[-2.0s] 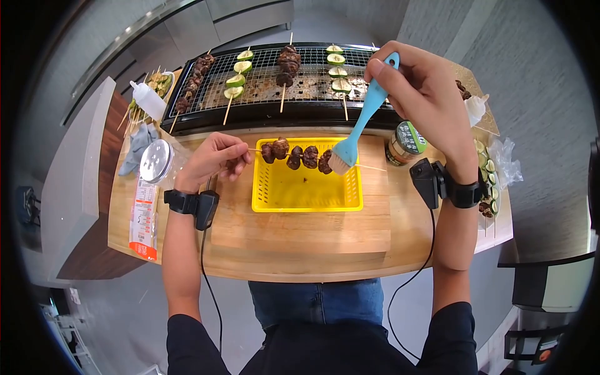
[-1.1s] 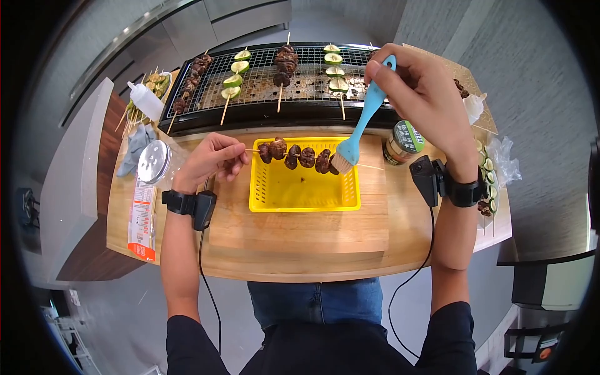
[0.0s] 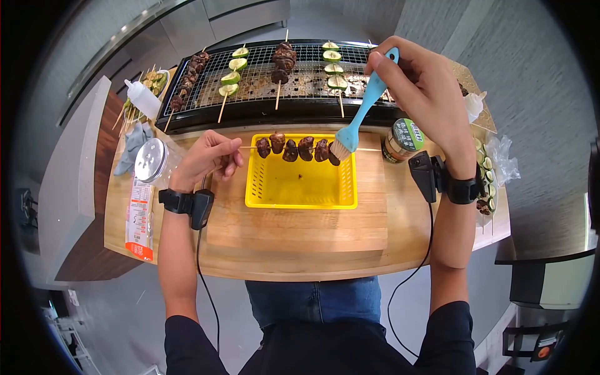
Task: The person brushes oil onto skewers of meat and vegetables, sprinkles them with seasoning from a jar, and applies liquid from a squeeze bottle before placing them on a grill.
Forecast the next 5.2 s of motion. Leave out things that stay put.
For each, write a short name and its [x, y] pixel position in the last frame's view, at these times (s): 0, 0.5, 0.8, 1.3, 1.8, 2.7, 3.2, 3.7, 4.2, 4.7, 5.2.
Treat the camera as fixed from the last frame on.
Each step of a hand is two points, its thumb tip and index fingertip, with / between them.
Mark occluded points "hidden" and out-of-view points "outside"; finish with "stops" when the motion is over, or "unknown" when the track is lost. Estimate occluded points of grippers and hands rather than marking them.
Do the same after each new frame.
light blue basting brush: [363, 111] [360, 124] [348, 120] [340, 118] [334, 115] [315, 116] [308, 103] [294, 110] [291, 110] [326, 134] [336, 175]
dark meat skewer: [298, 148] [298, 149] [298, 149] [297, 149] [296, 150] [304, 150] [299, 150] [299, 152] [299, 152] [294, 158] [295, 161]
right hand: [374, 62]/[379, 64] [363, 81]/[365, 78] [364, 76]/[363, 75] [355, 76]/[355, 76] [348, 73]/[353, 76] [336, 75]/[336, 80] [335, 68]/[333, 74] [321, 83]/[321, 87] [317, 85]/[317, 89] [339, 82]/[344, 94] [370, 149]/[366, 150]

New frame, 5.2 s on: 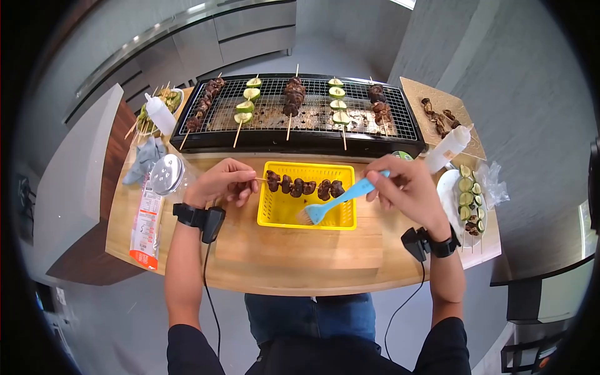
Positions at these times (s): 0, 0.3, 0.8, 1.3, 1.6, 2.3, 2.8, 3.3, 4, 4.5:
light blue basting brush: [339, 200] [338, 211] stops
dark meat skewer: [303, 187] [299, 187] [292, 170] [299, 115] [283, 107] [325, 99] [333, 102] stops
zucchini slice skewer: [337, 99] [337, 99] [337, 99] [337, 99] [340, 100] [348, 94] [361, 101] [362, 102] stops
left hand: [253, 174]/[252, 191] [251, 170]/[249, 189] [242, 158]/[245, 178] [256, 148]/[270, 155] [276, 143]/[289, 148] [333, 128]/[333, 137] [345, 131]/[340, 141] [341, 129]/[335, 143] [345, 126]/[336, 142] [328, 123]/[319, 141]
right hand: [369, 178]/[366, 179] [364, 204]/[361, 199] [367, 203]/[372, 203] [364, 137]/[370, 148] [344, 141]/[353, 152] [360, 136]/[362, 147] [370, 142]/[374, 151] [364, 144]/[369, 152] stops

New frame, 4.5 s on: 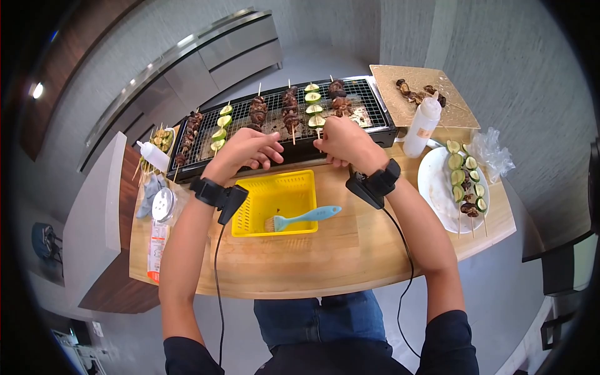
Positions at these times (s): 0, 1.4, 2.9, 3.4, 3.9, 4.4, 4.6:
light blue basting brush: [302, 217] [286, 206] [267, 207] [270, 142] [256, 145] [265, 134] [271, 139]
zucchini slice skewer: [222, 128] [220, 129] [220, 129] [246, 122] [259, 128] stops
zucchini slice skewer: [314, 104] [296, 107] stops
left hand: [277, 134]/[277, 152] [210, 162]/[222, 166] [210, 166]/[221, 165] [210, 171]/[223, 174] [216, 178]/[229, 183] stops
right hand: [319, 142]/[330, 151] [302, 193]/[300, 179] [266, 208]/[264, 197] [276, 135]/[274, 134] [271, 140]/[265, 130] [278, 128]/[273, 122] [280, 130]/[279, 125]

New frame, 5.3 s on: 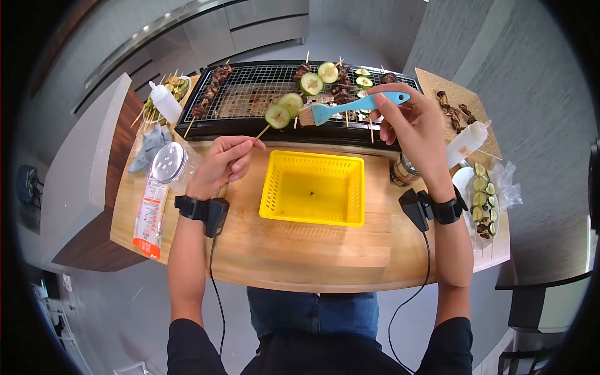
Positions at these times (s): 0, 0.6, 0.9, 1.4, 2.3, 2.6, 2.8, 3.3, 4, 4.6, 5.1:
light blue basting brush: [351, 106] [354, 93] [357, 90] [366, 82] [381, 76] [369, 99] [360, 119] [400, 66] [423, 66] [420, 61] [388, 58]
zucchini slice skewer: [301, 94] [302, 97] [302, 97] [303, 97] [290, 82] [264, 80] [258, 88] [256, 89] [262, 87] stops
left hand: [249, 141]/[261, 149] [250, 143]/[261, 153] [250, 144]/[262, 152] [249, 144]/[262, 151] [243, 136]/[257, 142] [237, 126]/[250, 129] [236, 127]/[248, 130] [240, 129]/[250, 140] [247, 145]/[251, 144] [243, 136]/[249, 148] [246, 140]/[250, 149]
right hand: [379, 99]/[371, 97] [383, 96]/[374, 86] [384, 95]/[376, 83] [391, 89]/[385, 79] [408, 81]/[399, 74] [405, 85]/[395, 82] [391, 94]/[384, 95] [424, 69]/[415, 65] [434, 64]/[429, 60] [434, 57]/[429, 55] [400, 54]/[395, 51]

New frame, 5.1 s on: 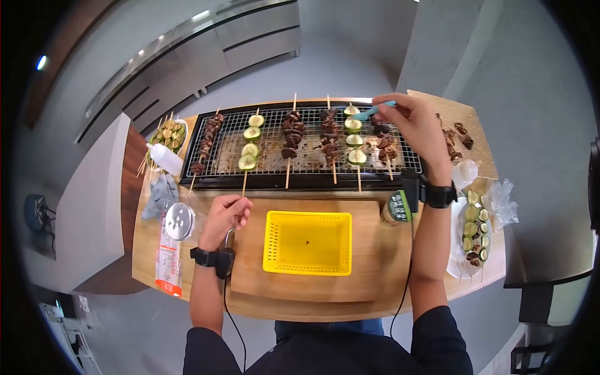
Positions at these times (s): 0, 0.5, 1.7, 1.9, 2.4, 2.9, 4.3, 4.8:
light blue basting brush: [371, 112] [369, 139] [366, 140] [367, 137] [364, 98] [355, 119] [367, 138] [357, 128]
right hand: [383, 107]/[378, 100] [381, 112]/[377, 114] [379, 105]/[378, 108] [378, 109]/[376, 110] [377, 102]/[372, 93] [369, 118]/[363, 109] [385, 105]/[381, 109] [380, 101]/[375, 104]

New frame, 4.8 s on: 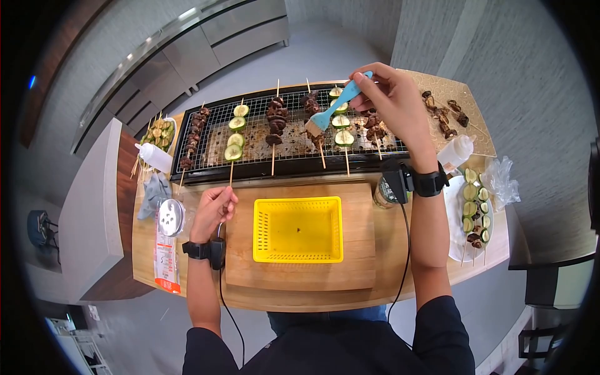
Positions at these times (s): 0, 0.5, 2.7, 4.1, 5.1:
light blue basting brush: [336, 106] [342, 100] [343, 97] [340, 103] [327, 97]
right hand: [358, 76]/[354, 80] [367, 72]/[363, 74] [376, 78]/[366, 75] [371, 82]/[365, 79] [360, 90]/[352, 83]

